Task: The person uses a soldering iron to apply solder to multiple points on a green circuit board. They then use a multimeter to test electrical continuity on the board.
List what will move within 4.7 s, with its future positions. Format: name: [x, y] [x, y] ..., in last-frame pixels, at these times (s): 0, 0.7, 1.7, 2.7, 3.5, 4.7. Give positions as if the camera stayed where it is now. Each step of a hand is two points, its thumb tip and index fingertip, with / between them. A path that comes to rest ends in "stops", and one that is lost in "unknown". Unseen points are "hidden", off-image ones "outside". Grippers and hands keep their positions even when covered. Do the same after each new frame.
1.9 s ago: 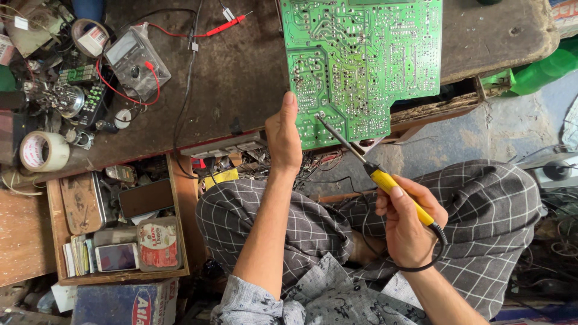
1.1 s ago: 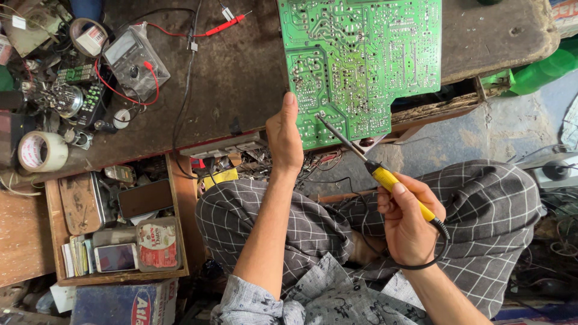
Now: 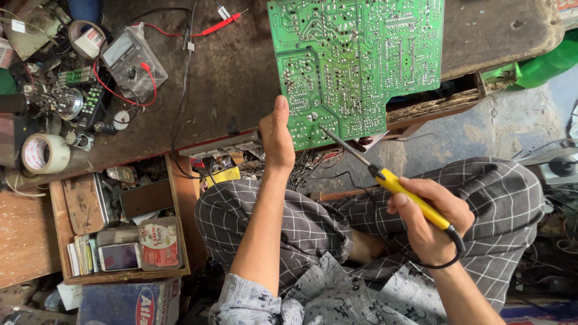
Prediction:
green circuit board: [354, 63] [354, 59] [311, 84] [310, 81] stops
yellow-handled soldering iron: [388, 181] [426, 167] outside [564, 22] [572, 11] [575, 44]
left hand: [277, 100]/[294, 122] [280, 94]/[305, 111] [237, 99]/[259, 100] [238, 98]/[261, 101] stops
right hand: [403, 193]/[403, 181] [447, 178]/[443, 169] outside [571, 15]/outside outside outside

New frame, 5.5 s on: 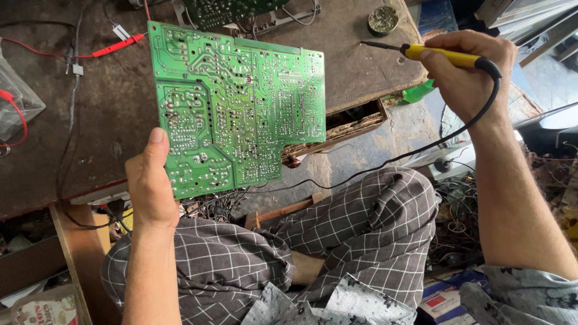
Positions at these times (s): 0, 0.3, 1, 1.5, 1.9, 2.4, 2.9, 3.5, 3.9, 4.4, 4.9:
green circuit board: [238, 109] [238, 109] [237, 109] [240, 107] [246, 107] [283, 95] stops
yellow-handled soldering iron: [424, 53] [425, 55] [440, 39] [433, 53] [438, 55] [364, 180] [332, 185] [328, 197] [325, 197] [322, 202] [316, 207]
left hand: [155, 134]/[184, 135] [155, 133]/[185, 135] [153, 134]/[184, 135] [156, 134]/[186, 133] [164, 134]/[193, 131] [211, 127]/[233, 140] [210, 128]/[235, 147] [210, 130]/[238, 137] [213, 132]/[235, 158] [214, 140]/[242, 143] [213, 140]/[237, 162]
right hand: [426, 47]/[432, 37] [428, 47]/[433, 38] [455, 42]/[448, 34] [446, 53]/[439, 44] [457, 57]/[446, 53] [384, 186]/[378, 182] [351, 192]/[344, 181] [346, 210]/[343, 198] [346, 206]/[338, 196] [339, 209]/[333, 199] [333, 216]/[327, 206]

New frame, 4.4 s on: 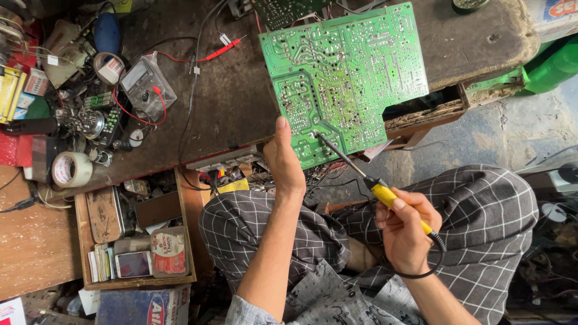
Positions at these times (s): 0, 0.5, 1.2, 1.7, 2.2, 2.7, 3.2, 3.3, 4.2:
yellow-handled soldering iron: [382, 193] [376, 198] [376, 199] [377, 200] [401, 189] [392, 194] [370, 204] [368, 204] [363, 202]
left hand: [279, 124]/[304, 129] [278, 124]/[299, 146] [280, 125]/[304, 139] [281, 127]/[306, 135] [284, 120]/[303, 140] stops
right hand: [401, 203]/[395, 192] [394, 209]/[388, 198] [394, 211]/[388, 200] [395, 211]/[389, 201] [414, 204]/[417, 191] [401, 205]/[405, 193] [375, 214]/[375, 210] [373, 216]/[379, 207] [366, 217]/[374, 204]

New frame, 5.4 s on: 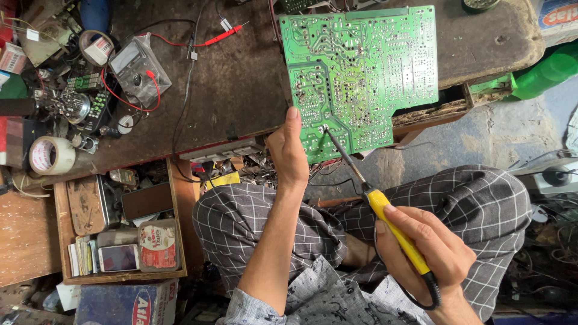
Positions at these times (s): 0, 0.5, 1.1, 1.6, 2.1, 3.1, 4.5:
green circuit board: [359, 79] [358, 79] [358, 77] [361, 76] [355, 68] [305, 67] [304, 67]
yellow-handled soldering iron: [377, 201] [397, 189] [395, 185] [407, 191] [485, 173] [414, 92] [353, 85]
left hand: [290, 112]/[298, 144] [289, 111]/[299, 141] [289, 112]/[299, 143] [290, 114]/[300, 140] [275, 93]/[298, 96] [237, 100]/[264, 88] [248, 98]/[274, 85]
right hand: [382, 216]/[391, 203] [416, 201]/[410, 188] [415, 193]/[404, 184] [421, 205]/[423, 191] [509, 196]/[510, 187] [434, 112]/[435, 80] [371, 98]/[359, 73]

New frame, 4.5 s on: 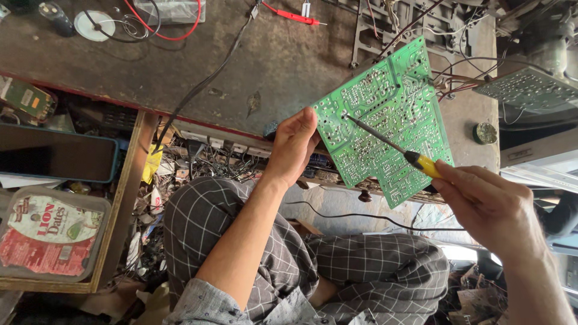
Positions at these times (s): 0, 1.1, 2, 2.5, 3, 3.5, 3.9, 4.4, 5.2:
green circuit board: [386, 123] [386, 121] [386, 124] [388, 128] [388, 129] [391, 143] [396, 147] [398, 127] [401, 131]
yellow-handled soldering iron: [426, 165] [393, 190] [363, 206] [365, 215] [379, 214] [391, 228] [401, 236] [398, 228] [402, 231]
left hand: [308, 113]/[333, 113] [307, 113]/[332, 115] [307, 116]/[329, 118] [307, 122]/[329, 126] [307, 125]/[329, 126] [322, 123]/[334, 140] [337, 131]/[344, 136] [333, 140]/[339, 135] [335, 145]/[340, 134]
right hand: [438, 184]/[440, 160] [404, 206]/[404, 192] [369, 225]/[365, 211] [374, 235]/[367, 221] [381, 235]/[393, 218] [393, 249]/[405, 230] [402, 256]/[415, 236] [401, 248]/[412, 229] [406, 249]/[417, 230]

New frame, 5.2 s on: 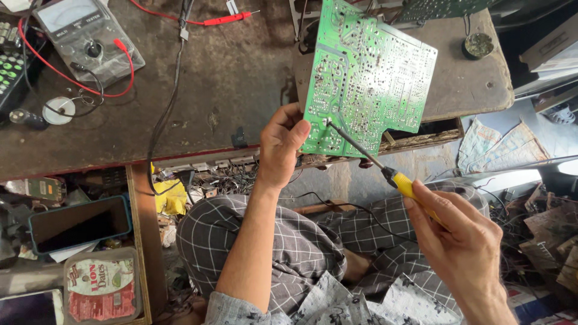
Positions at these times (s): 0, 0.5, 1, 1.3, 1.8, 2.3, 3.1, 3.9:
yellow-handled soldering iron: [402, 184] [396, 185] [380, 192] [373, 190] [361, 196] [365, 194] [373, 193] [384, 189]
left hand: [305, 122]/[311, 108] [296, 124]/[304, 107] [289, 123]/[299, 106] [291, 123]/[300, 106] [297, 129]/[304, 109] [300, 129]/[307, 108] [302, 129]/[309, 108] [305, 132]/[312, 109]
right hand: [412, 201]/[417, 178] [406, 206]/[413, 183] [391, 207]/[392, 187] [384, 206]/[384, 186] [371, 212]/[367, 194] [372, 211]/[373, 191] [378, 211]/[383, 190] [389, 214]/[395, 187]

